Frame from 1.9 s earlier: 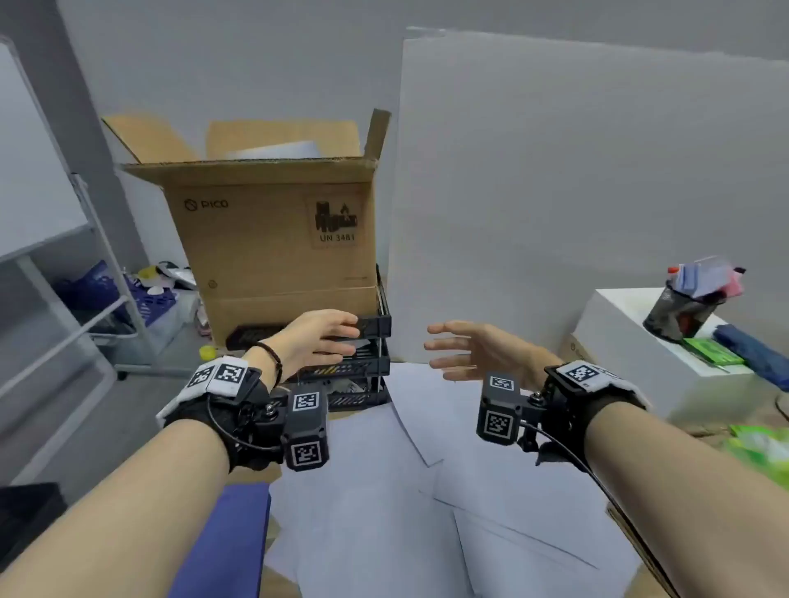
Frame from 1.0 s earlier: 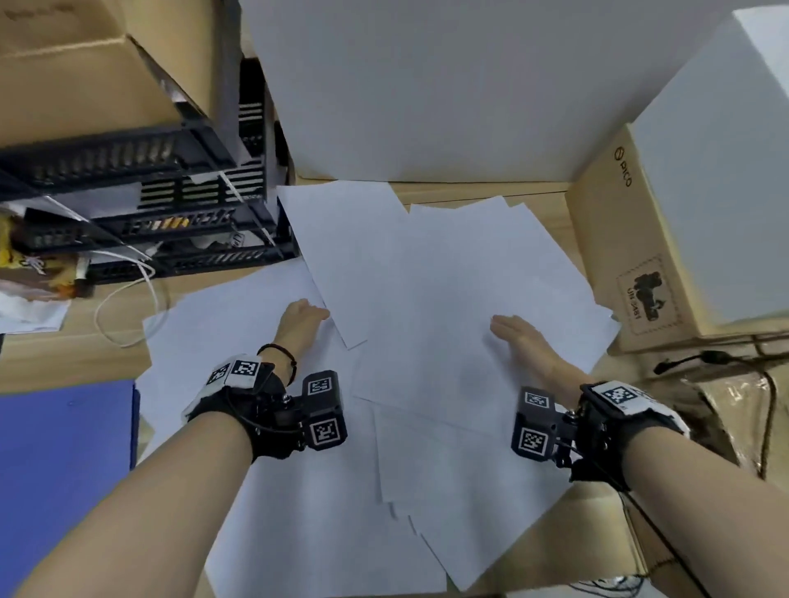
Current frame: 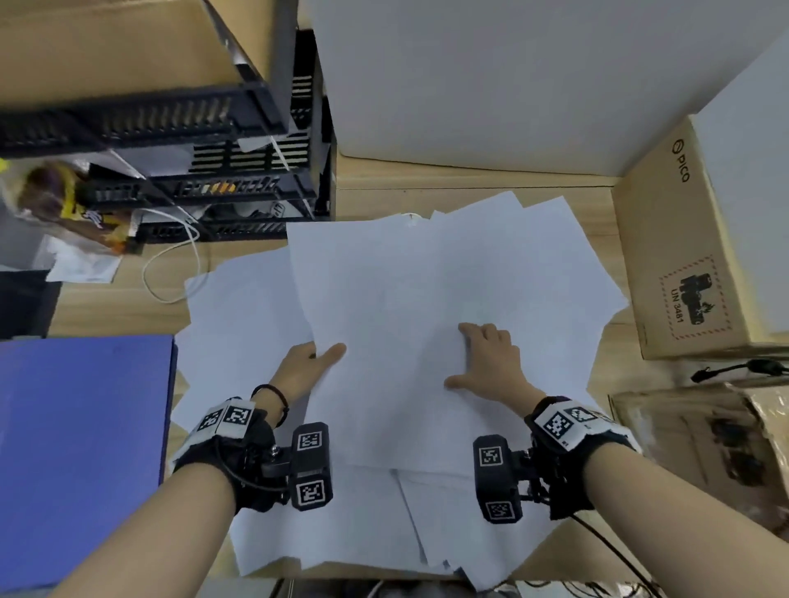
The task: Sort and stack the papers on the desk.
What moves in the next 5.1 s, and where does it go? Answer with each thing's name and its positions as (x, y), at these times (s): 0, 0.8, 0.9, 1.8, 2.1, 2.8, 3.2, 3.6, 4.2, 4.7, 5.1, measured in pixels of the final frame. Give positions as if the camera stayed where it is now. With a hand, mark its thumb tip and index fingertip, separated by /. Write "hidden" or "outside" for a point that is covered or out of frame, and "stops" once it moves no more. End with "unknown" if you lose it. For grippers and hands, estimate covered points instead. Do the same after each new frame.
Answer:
stack of white papers: (385, 339) (287, 413) (288, 416) (370, 430) (358, 460) (386, 411) (409, 397) (377, 388) (307, 396) (317, 413) (324, 443)
left hand: (346, 341)/(313, 357) (247, 435)/(254, 450) (243, 446)/(246, 429) (271, 411)/(284, 395) (285, 423)/(297, 421) (280, 420)/(291, 408) (334, 395)/(327, 381) (309, 391)/(304, 385) (211, 408)/(236, 406) (189, 423)/(191, 406) (193, 429)/(207, 422)
right hand: (443, 381)/(464, 324) (332, 466)/(336, 411) (325, 471)/(329, 413) (476, 408)/(468, 399) (417, 440)/(408, 430) (480, 387)/(489, 377) (505, 423)/(506, 417) (461, 411)/(472, 397) (385, 415)/(383, 406) (420, 431)/(406, 430) (428, 445)/(416, 437)

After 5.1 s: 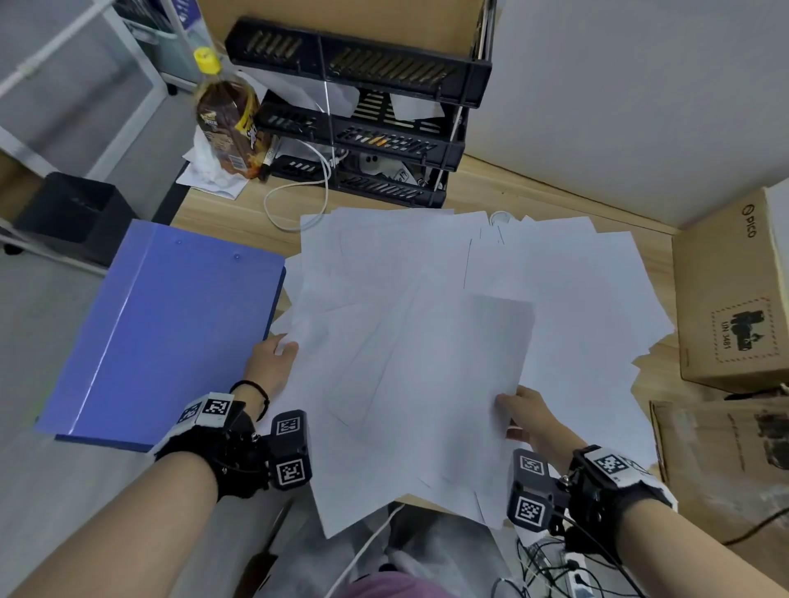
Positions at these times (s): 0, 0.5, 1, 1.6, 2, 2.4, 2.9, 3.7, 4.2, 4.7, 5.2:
stack of white papers: (407, 382) (402, 375) (382, 382) (401, 337) (482, 361) (453, 362) (467, 373) (434, 367) (445, 371) (448, 372) (429, 343)
left hand: (294, 341)/(300, 340) (342, 341)/(341, 328) (347, 349)/(340, 341) (385, 297)/(356, 288) (449, 314)/(443, 306) (403, 325)/(401, 324) (422, 333)/(415, 332) (379, 330)/(375, 333) (403, 340)/(397, 328) (406, 332)/(406, 319) (392, 308)/(387, 302)
right hand: (500, 403)/(488, 396) (467, 374)/(465, 377) (439, 364)/(427, 360) (565, 378)/(580, 372) (547, 364)/(538, 357) (535, 353)/(569, 331) (540, 370)/(546, 371) (526, 354)/(518, 344) (505, 355)/(499, 346) (518, 343)/(511, 353) (472, 340)/(473, 341)

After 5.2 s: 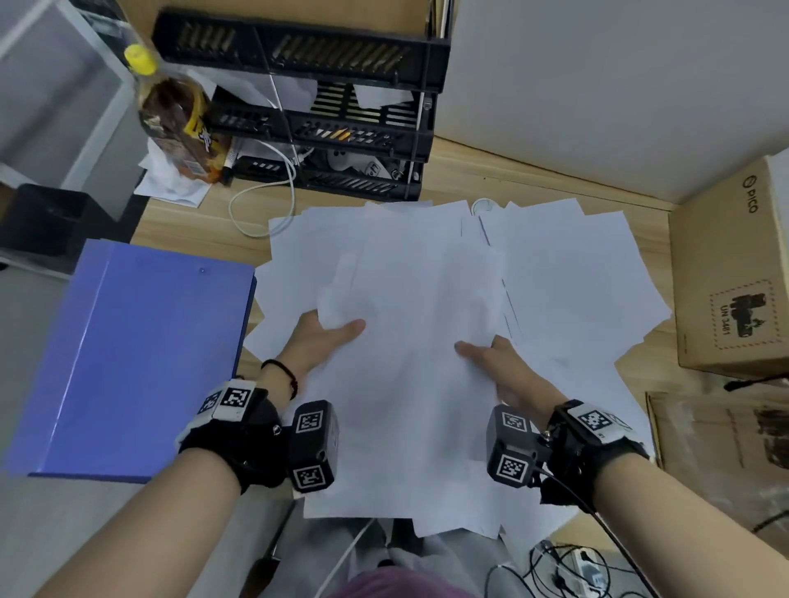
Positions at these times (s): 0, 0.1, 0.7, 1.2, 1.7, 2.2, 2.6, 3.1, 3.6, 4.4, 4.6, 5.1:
stack of white papers: (407, 351) (419, 293) (441, 276) (403, 326) (405, 303) (448, 272) (452, 328) (409, 337) (449, 328) (481, 304) (489, 289) (446, 304)
left hand: (364, 319)/(359, 312) (369, 275)/(363, 265) (378, 276)/(373, 263) (357, 322)/(347, 292) (358, 318)/(353, 283) (351, 302)/(363, 282) (366, 312)/(370, 293) (367, 319)/(363, 302) (360, 277)/(367, 274) (396, 258)/(391, 251) (406, 279)/(409, 268) (379, 294)/(394, 299)
right hand: (453, 345)/(455, 343) (471, 301)/(470, 300) (496, 298)/(502, 269) (453, 346)/(460, 311) (472, 332)/(467, 311) (507, 280)/(507, 265) (518, 335)/(516, 321) (457, 350)/(449, 339) (497, 348)/(492, 345) (517, 329)/(513, 328) (528, 322)/(523, 318) (488, 329)/(496, 307)

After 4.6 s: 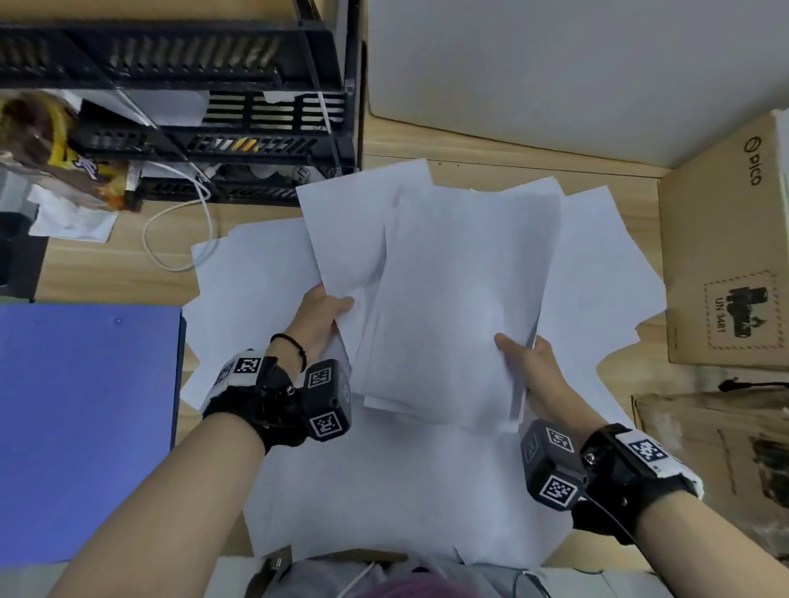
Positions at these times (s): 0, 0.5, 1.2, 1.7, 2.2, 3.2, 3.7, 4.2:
stack of white papers: (450, 302) (398, 330) (227, 388) (206, 430) (259, 355) (320, 425) (327, 440) (338, 445)
left hand: (353, 302)/(358, 285) (319, 330)/(339, 331) (187, 428)/(169, 423) (171, 472)/(166, 462) (236, 391)/(236, 382) (275, 411)/(269, 397) (242, 454)/(239, 454) (259, 446)/(258, 432)
right hand: (496, 337)/(492, 330) (447, 355)/(457, 326) (396, 437)/(412, 371) (396, 434)/(390, 380) (472, 357)/(479, 366) (522, 249)/(531, 220) (456, 408)/(465, 409) (424, 410)/(429, 415)

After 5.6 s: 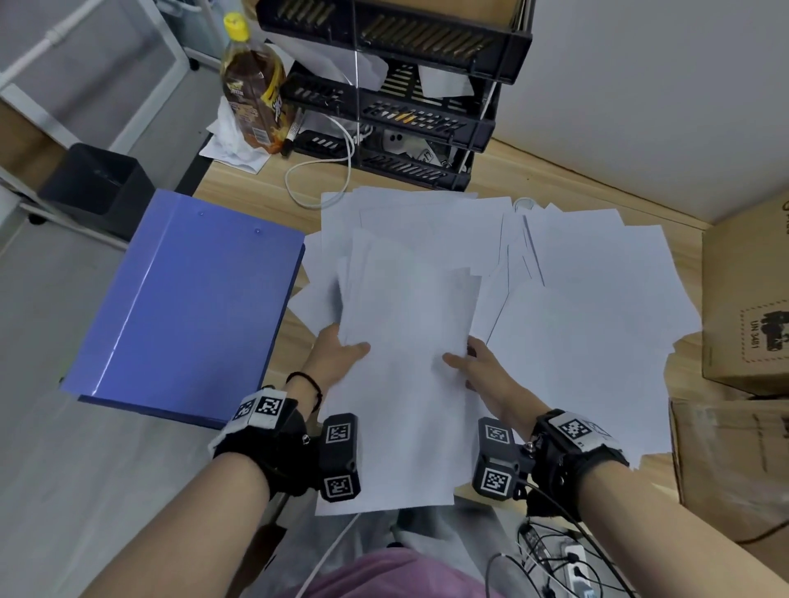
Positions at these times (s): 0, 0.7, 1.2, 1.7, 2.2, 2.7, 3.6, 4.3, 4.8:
stack of white papers: (401, 376) (489, 199) (476, 246) (450, 273) (467, 258) (472, 270) (465, 392) (548, 249) (546, 270)
left hand: (372, 343)/(370, 324) (445, 221)/(428, 189) (429, 235)/(426, 202) (414, 255)/(402, 222) (386, 256)/(408, 232) (405, 264)/(420, 249) (418, 301)/(424, 287) (462, 242)/(456, 213) (460, 250)/(470, 230)
right hand: (441, 354)/(449, 340) (554, 243)/(556, 221) (532, 262)/(534, 237) (532, 307)/(524, 256) (526, 274)/(522, 256) (533, 287)/(516, 277) (551, 381)/(547, 371) (616, 290)/(613, 266) (618, 298)/(618, 279)

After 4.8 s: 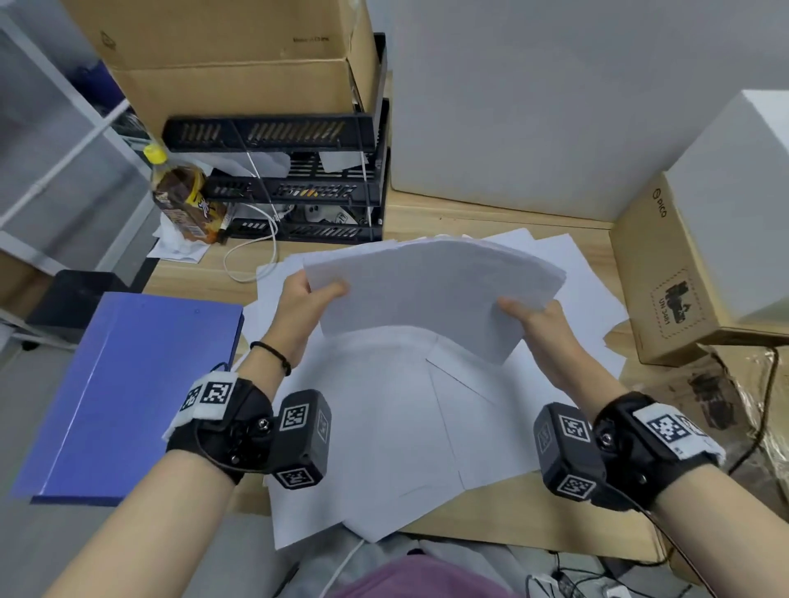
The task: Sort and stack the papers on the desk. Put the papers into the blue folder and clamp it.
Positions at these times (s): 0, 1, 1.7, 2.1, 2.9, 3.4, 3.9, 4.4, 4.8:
stack of white papers: (425, 290) (417, 325) (389, 325) (384, 383) (236, 423) (210, 423) (220, 388) (443, 366) (479, 361)
blue folder: (129, 392) (129, 392) (129, 392) (129, 392) (129, 392) (135, 373) (131, 357) (365, 324) (392, 350)
left hand: (345, 288)/(346, 270) (320, 305)/(322, 297) (370, 352)/(366, 338) (348, 395)/(352, 376) (93, 421)/(90, 399) (99, 426)/(74, 428) (91, 412)/(101, 408) (323, 355)/(324, 355) (360, 366)/(358, 367)
right hand: (498, 301)/(495, 285) (498, 319)/(487, 328) (466, 344)/(460, 335) (441, 359)/(438, 354) (254, 402)/(263, 402) (231, 403)/(237, 408) (250, 374)/(259, 372) (474, 374)/(477, 376) (511, 362)/(494, 364)

